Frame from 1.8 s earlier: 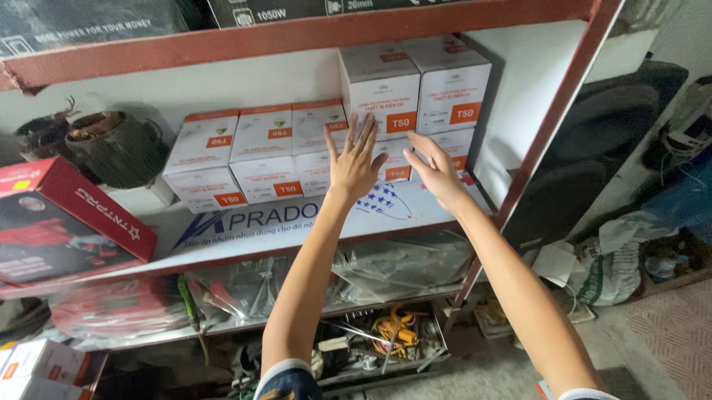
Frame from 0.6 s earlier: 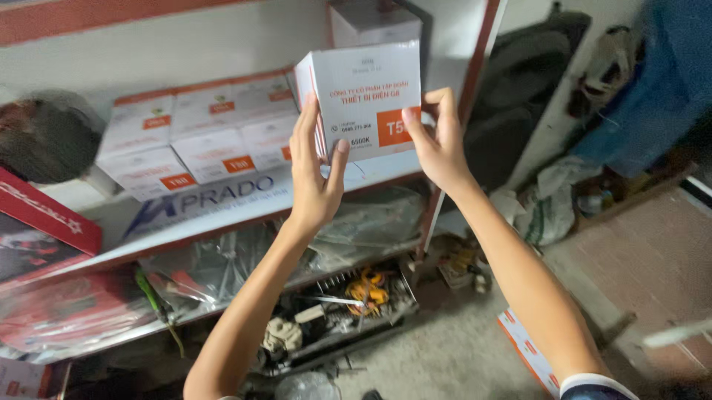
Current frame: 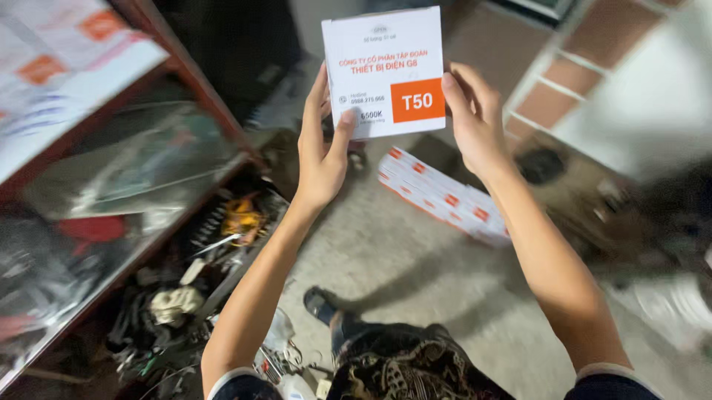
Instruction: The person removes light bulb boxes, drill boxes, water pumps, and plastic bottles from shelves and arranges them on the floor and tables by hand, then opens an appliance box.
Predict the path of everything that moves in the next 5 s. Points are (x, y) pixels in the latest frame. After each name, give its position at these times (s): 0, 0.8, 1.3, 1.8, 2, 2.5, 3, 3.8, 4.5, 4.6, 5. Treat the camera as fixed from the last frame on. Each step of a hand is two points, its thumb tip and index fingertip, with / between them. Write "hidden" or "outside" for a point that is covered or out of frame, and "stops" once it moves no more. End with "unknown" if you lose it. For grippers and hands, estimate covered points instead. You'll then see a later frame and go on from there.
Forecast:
white and orange T50 light bulb box: (384, 73) (600, 214) (544, 252) (524, 252) stops
left hand: (351, 115)/(325, 70) (584, 208)/(587, 184) (535, 247)/(534, 232) (526, 248)/(519, 238) (529, 246)/(528, 241) (550, 227)/(556, 215) (628, 242)/(659, 209) (365, 190)/(349, 141) (100, 136)/(37, 98) (78, 108)/(22, 72) (10, 10)/outside
right hand: (446, 80)/(438, 73) (632, 225)/(640, 219) (563, 254)/(568, 255) (539, 255)/(540, 255) (536, 256)/(544, 253) (576, 250)/(584, 240) (670, 242)/(695, 212) (388, 174)/(374, 130) (115, 75)/(105, 44) (100, 55)/(95, 23) outside

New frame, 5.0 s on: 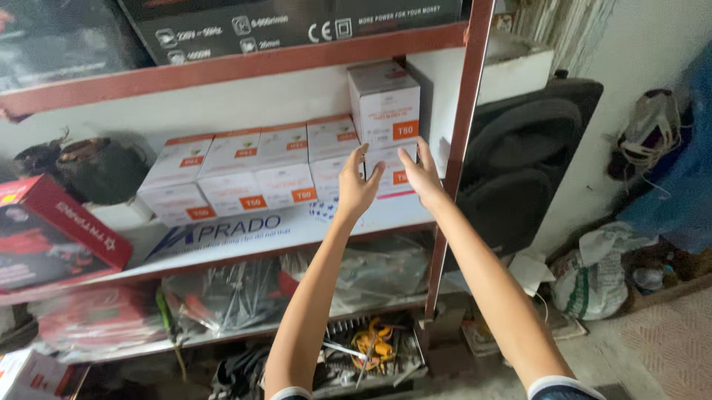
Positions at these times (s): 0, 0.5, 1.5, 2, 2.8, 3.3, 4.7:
white and orange T50 light bulb box: (386, 104) (381, 111) (516, 298) outside outside outside outside
left hand: (381, 166)/(366, 147) (375, 149)/(356, 130) (467, 323)/(441, 277) outside outside outside outside/(537, 399)
right hand: (401, 152)/(411, 137) (394, 132)/(412, 122) (569, 350)/(584, 310) outside outside outside outside

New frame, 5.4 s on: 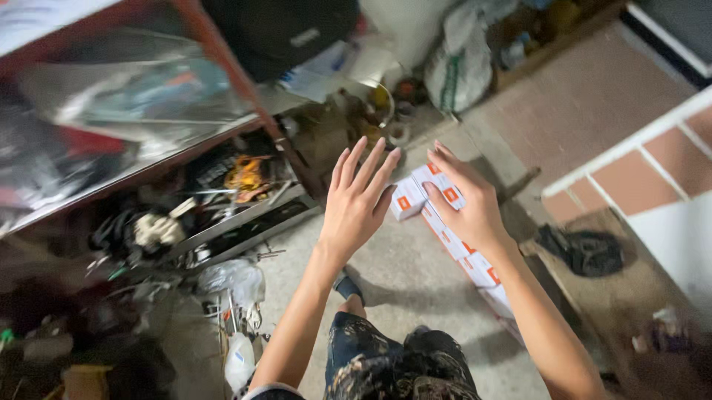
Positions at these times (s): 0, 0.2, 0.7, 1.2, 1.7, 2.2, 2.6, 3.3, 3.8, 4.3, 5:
white and orange T50 light bulb box: outside outside outside outside outside outside outside outside outside (71, 104) (423, 204)
left hand: (393, 189)/(396, 149) (346, 196)/(341, 147) (102, 167)/(47, 114) outside outside outside outside outside outside (32, 133)/outside (409, 196)/(421, 161)
right hand: (429, 187)/(431, 151) (381, 185)/(372, 140) (123, 144)/(107, 99) outside outside outside outside outside outside (153, 131)/(165, 89) (428, 227)/(451, 221)

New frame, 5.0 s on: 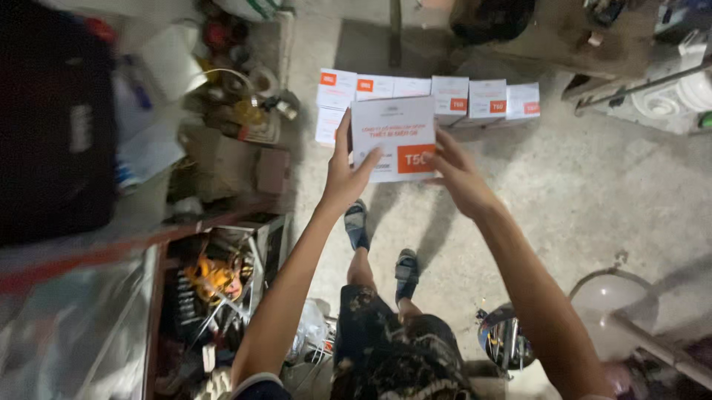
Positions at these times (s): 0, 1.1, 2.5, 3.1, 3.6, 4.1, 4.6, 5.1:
white and orange T50 light bulb box: (393, 139) (371, 131) stops
left hand: (380, 149)/(351, 108) (369, 126)/(359, 122) outside outside outside outside outside outside
right hand: (425, 154)/(428, 124) (384, 134)/(391, 126) outside outside outside outside outside outside

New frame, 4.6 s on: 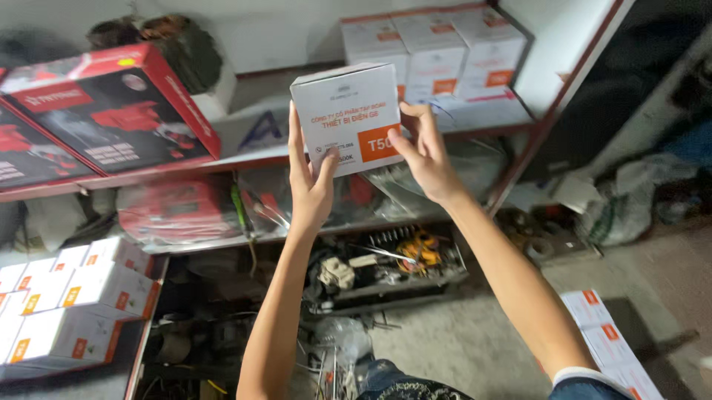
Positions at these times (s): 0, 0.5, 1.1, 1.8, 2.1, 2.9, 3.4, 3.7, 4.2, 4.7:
white and orange T50 light bulb box: (348, 120) (661, 249) outside outside outside stops
left hand: (336, 155)/(293, 106) (618, 262)/(612, 200) outside outside/(597, 384) (591, 393)/(581, 377) outside (695, 360)/outside (587, 254)/(597, 229) (404, 117)/(404, 83) (364, 101)/(370, 61)
right hand: (392, 136)/(400, 113) (704, 286)/outside outside outside outside outside outside (608, 265)/(635, 229) (439, 122)/(440, 107) (389, 103)/(402, 90)

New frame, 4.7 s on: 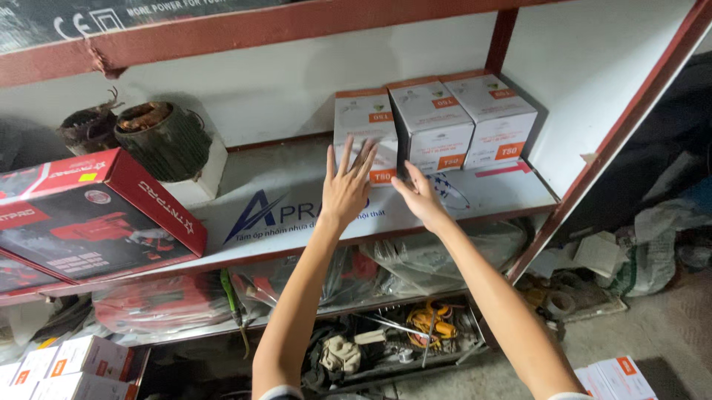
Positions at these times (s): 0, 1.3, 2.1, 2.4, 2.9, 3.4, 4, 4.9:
white and orange T50 light bulb box: (366, 133) outside outside outside outside outside hidden hidden
left hand: (368, 182)/(374, 144) outside outside outside outside outside outside (443, 194)/(454, 161)
right hand: (395, 180)/(406, 163) outside outside outside outside outside outside (488, 200)/(487, 180)

